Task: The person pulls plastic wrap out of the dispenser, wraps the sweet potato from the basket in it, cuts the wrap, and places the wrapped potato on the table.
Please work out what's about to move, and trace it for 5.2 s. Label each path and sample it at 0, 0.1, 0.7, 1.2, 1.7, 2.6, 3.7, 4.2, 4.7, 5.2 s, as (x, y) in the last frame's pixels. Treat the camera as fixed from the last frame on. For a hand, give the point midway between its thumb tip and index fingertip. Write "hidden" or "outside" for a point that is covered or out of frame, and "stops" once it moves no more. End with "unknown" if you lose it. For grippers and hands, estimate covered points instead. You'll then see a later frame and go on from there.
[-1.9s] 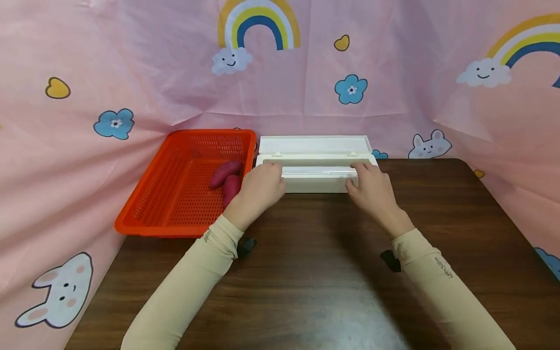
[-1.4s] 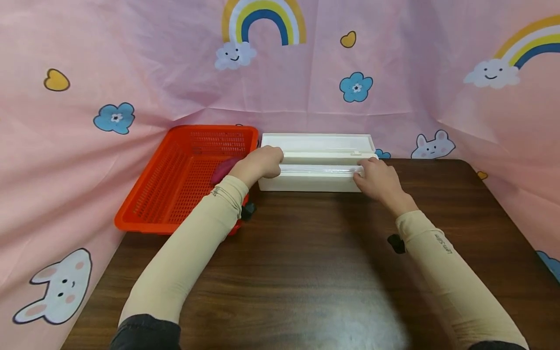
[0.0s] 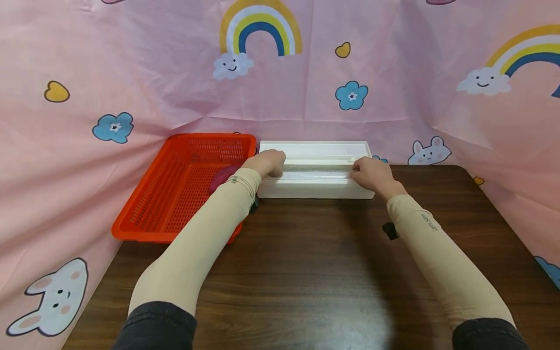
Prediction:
clear plastic wrap sheet: (317, 173) (317, 172) (318, 169) (316, 168) (317, 169) (322, 167) (320, 165) stops
left hand: (270, 170) (268, 168) (265, 163) (261, 162) (254, 164) (271, 168) (267, 161) (266, 159) (267, 155) (265, 152)
right hand: (343, 171) (343, 171) (351, 168) (352, 163) (354, 163) (357, 162) (357, 156) (359, 154) (361, 150) (363, 150)

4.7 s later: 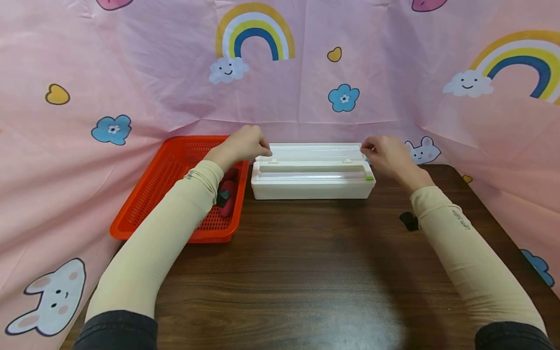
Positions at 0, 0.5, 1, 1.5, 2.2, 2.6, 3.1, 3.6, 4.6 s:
clear plastic wrap sheet: (316, 162) (314, 161) (316, 159) (316, 158) (316, 154) (317, 153) (317, 152) (318, 154) (316, 185)
left hand: (262, 155) (261, 152) (260, 149) (260, 145) (259, 141) (257, 140) (258, 137) (256, 138) (251, 189)
right hand: (354, 150) (355, 149) (358, 146) (359, 143) (362, 140) (364, 137) (366, 134) (370, 135) (375, 179)

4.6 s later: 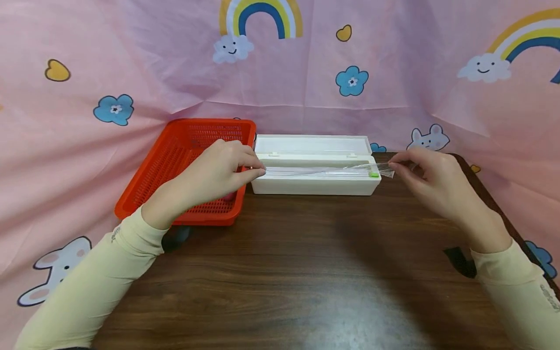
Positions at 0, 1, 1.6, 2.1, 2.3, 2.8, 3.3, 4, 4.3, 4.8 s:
clear plastic wrap sheet: (321, 172) (316, 213) (314, 219) stops
left hand: (255, 175) (255, 236) (253, 247) (256, 248) (259, 249) (261, 248) (264, 223) (226, 151) (222, 150) (219, 157)
right hand: (382, 167) (370, 237) (359, 249) (355, 249) (352, 245) (353, 247) (354, 247) stops

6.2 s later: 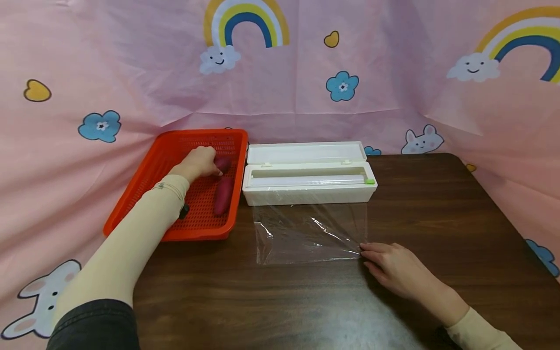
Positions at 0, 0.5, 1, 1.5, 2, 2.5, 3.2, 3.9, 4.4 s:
purple sweet potato: (219, 166) (214, 160) (214, 155) (226, 157) (255, 169) (271, 182) (301, 212) (312, 239) (315, 241)
left hand: (209, 169) (208, 165) (208, 160) (222, 163) (247, 175) (263, 187) (294, 215) (305, 242) (306, 243)

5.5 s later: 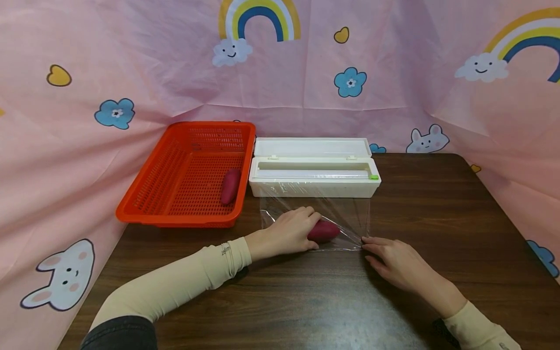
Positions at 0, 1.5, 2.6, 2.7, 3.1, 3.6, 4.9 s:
left hand: (310, 234) (269, 247) (265, 245) (262, 245) (264, 244) (264, 242) (262, 237)

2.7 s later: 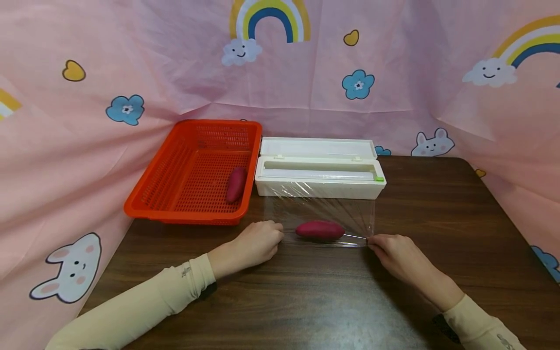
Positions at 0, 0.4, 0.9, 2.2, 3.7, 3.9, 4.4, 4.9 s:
purple sweet potato: (320, 230) (320, 230) (320, 230) (320, 234) (318, 204) stops
clear plastic wrap sheet: (319, 219) (320, 218) (320, 218) (320, 219) (324, 204) stops
left hand: (267, 243) (269, 243) (269, 241) (268, 235) (269, 201) stops
right hand: (360, 246) (360, 245) (360, 246) (361, 241) (361, 206) (360, 201) (358, 197) (356, 198)

